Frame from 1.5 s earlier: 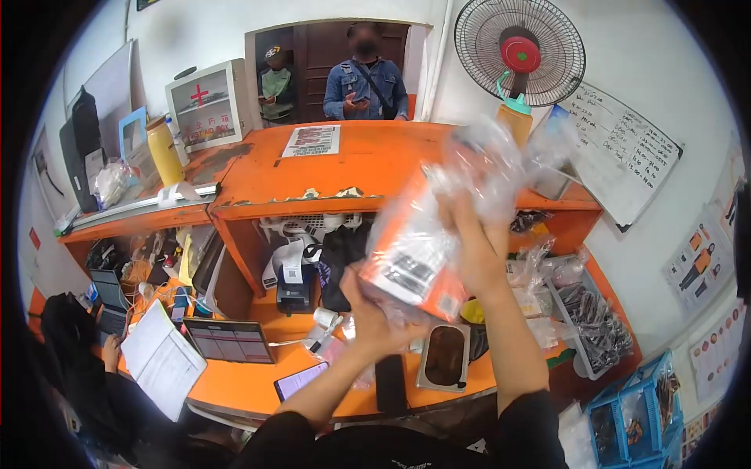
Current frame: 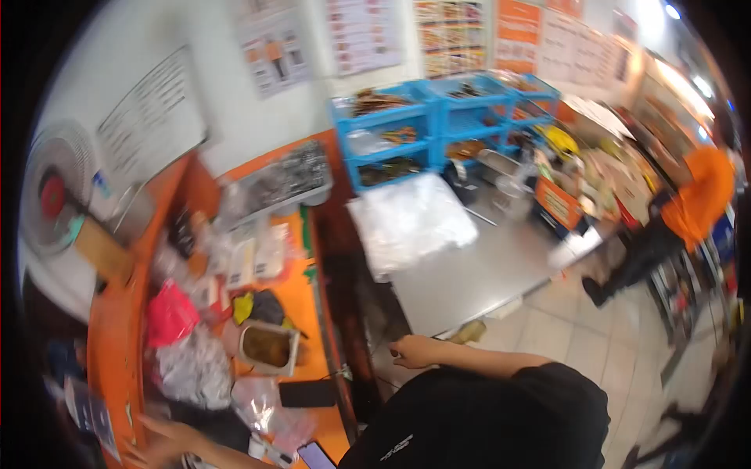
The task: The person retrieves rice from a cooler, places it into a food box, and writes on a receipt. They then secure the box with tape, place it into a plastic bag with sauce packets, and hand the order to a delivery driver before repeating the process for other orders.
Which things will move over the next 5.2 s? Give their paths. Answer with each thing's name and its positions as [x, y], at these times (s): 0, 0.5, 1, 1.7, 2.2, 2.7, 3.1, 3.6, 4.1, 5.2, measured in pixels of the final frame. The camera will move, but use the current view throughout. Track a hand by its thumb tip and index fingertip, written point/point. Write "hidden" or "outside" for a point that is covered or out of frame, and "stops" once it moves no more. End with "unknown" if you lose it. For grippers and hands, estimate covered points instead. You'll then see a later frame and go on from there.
empty navy food box with orange lid: [559, 211] [559, 211] [559, 211] [559, 211] [541, 219] [530, 213] [551, 134] [557, 167] stops
white printed receipt: hidden [574, 170] [574, 170] [554, 159] [514, 196] [483, 217] [479, 224] [479, 224] [484, 251] [479, 263]
open food box with rice, meat and egg: hidden [582, 207] [582, 207] [582, 207] [582, 207] [582, 207] [582, 207] [583, 206] [549, 231] [540, 238]
left hand: [136, 407]/[119, 429] [451, 301]/[448, 284] [511, 244]/[508, 234] [543, 219]/[539, 206] [512, 189]/[512, 184] [484, 210]/[484, 203] [481, 217]/[481, 210] [482, 217]/[472, 206] [485, 252]/[483, 241] [490, 278]/[471, 250]
right hand: [393, 360]/[394, 352] [551, 227]/[563, 215] [580, 184]/[582, 183] [565, 164]/[560, 157] [554, 224]/[562, 219] [547, 225]/[552, 218] [567, 152]/[571, 151] [576, 216]/[577, 212] [540, 233]/[542, 227] [574, 189]/[576, 196]

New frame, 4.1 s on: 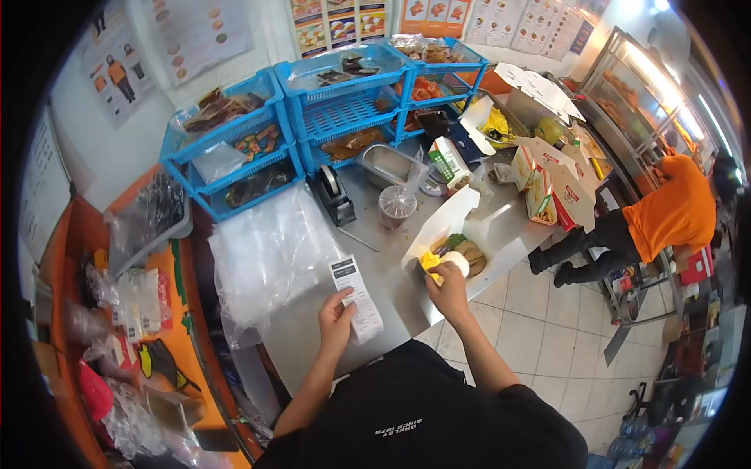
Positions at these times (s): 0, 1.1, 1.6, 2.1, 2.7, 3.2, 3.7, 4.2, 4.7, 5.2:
white printed receipt: [357, 299] [356, 306] [325, 317] [340, 314] [355, 307] [360, 316] stops
open food box with rice, meat and egg: [453, 258] [438, 273] stops
slim silver pen: [358, 239] [358, 239] hidden hidden [391, 324] [420, 317] [399, 314] [412, 324] stops
left hand: [354, 305]/[352, 289] [367, 328]/[342, 295] [327, 330]/[306, 308] [350, 339]/[329, 307] [360, 327]/[340, 294] stops
right hand: [435, 271]/[439, 263] [492, 209]/[494, 217] [342, 241]/[343, 231] [345, 244]/[346, 230] [371, 327]/[379, 309] [398, 315]/[402, 305] [374, 301]/[372, 303] [389, 309]/[388, 308] stops

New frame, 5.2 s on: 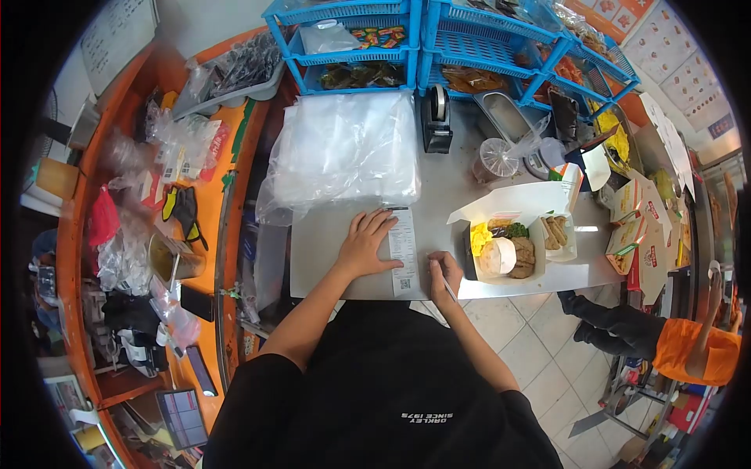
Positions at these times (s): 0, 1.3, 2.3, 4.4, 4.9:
slim silver pen: [447, 286] [432, 261] stops
right hand: [433, 258]/[431, 257] [416, 242]/[417, 242] [417, 239]/[423, 242] [410, 244]/[417, 249] [409, 244]/[416, 250]

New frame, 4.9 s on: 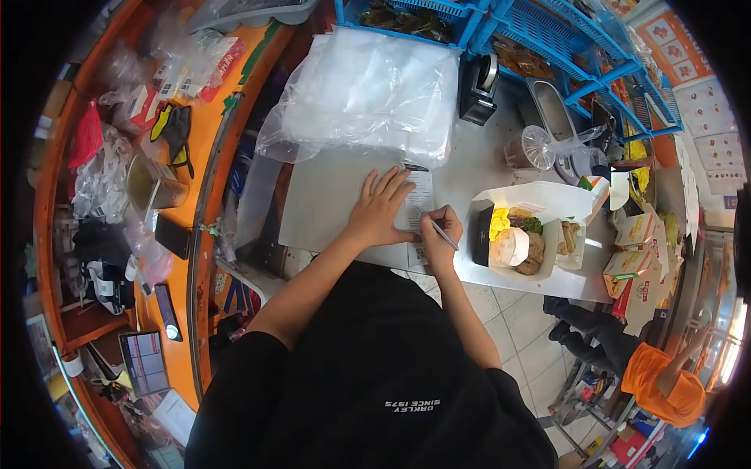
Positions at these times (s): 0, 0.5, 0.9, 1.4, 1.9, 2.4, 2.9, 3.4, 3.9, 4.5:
slim silver pen: [442, 233] [437, 234] [439, 235] [440, 244] [438, 242] [439, 238] [478, 241] [463, 226] [442, 240] [435, 236]
right hand: [425, 212]/[431, 219] [423, 212]/[429, 219] [430, 214]/[435, 221] [426, 219]/[432, 223] [425, 218]/[431, 222] [422, 215]/[428, 222] [460, 208]/[501, 185] [443, 203]/[443, 196] [425, 217]/[430, 220] [424, 216]/[427, 221]

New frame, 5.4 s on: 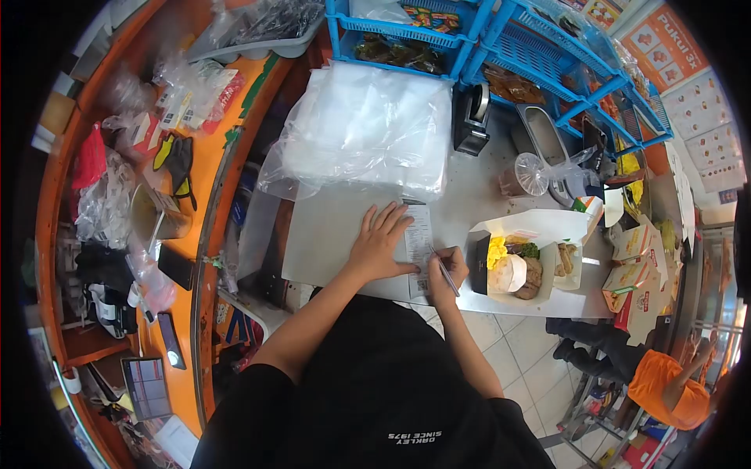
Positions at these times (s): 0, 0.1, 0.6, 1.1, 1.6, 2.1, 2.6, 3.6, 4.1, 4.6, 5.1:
white printed receipt: [419, 249] [418, 250] [427, 245] [428, 243] [429, 255] [422, 255] [427, 255] [397, 248] [393, 245] [391, 241] [407, 247]
slim silver pen: [447, 277] [446, 277] [439, 274] [443, 277] hidden hidden hidden [469, 270] [442, 279] [418, 270] [516, 305]
small carton of fried chicken bites: [622, 287] [622, 287] [622, 287] [622, 287] [622, 287] [609, 287] [578, 266] [440, 244] [453, 220] stops
left hand: [415, 266]/[411, 217] [415, 265]/[410, 217] [417, 266]/[415, 219] [414, 265]/[416, 220] [410, 266]/[412, 220] [407, 264]/[411, 218] [409, 264]/[410, 218] [397, 270]/[387, 221] stops
right hand: [434, 252]/[438, 256] [434, 253]/[438, 256] [433, 254]/[435, 254] [439, 250]/[439, 255] [566, 278]/[565, 267] [612, 269]/[620, 273] [588, 286]/[585, 288] [451, 267]/[450, 262] [439, 256]/[416, 271] [402, 256]/[408, 258] [517, 273]/[518, 269]

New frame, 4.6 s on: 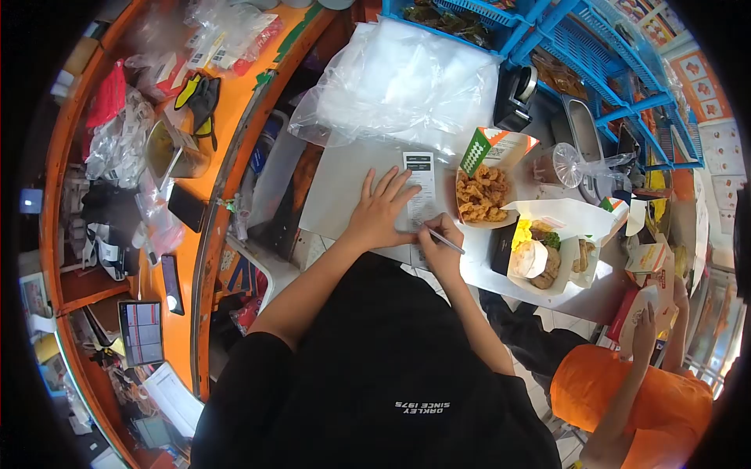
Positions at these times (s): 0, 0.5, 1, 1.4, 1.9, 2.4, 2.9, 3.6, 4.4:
white printed receipt: [421, 204] [437, 213] [437, 206] [433, 200] [434, 196] [427, 202] [405, 198] hidden hidden
slim silver pen: [442, 239] [537, 292] hidden hidden hidden hidden hidden hidden hidden
small clear plastic container: [633, 246] [633, 246] [633, 246] [633, 246] [621, 245] [589, 242] [415, 210] hidden hidden
left hand: [416, 235]/[418, 186] [420, 238]/[421, 188] [420, 238]/[421, 189] [418, 239]/[414, 189] [419, 239]/[414, 190] [422, 239]/[415, 181] [377, 235]/[378, 175] [118, 198]/[126, 179] [248, 76]/[276, 82]
right hand: [429, 222]/[434, 225] [544, 260]/[546, 256] [697, 219]/[697, 227] [647, 235]/[645, 238] [625, 247]/[635, 242] [574, 261]/[587, 222] [407, 221]/[434, 173] [256, 138]/[264, 144] [273, 128]/[283, 122]

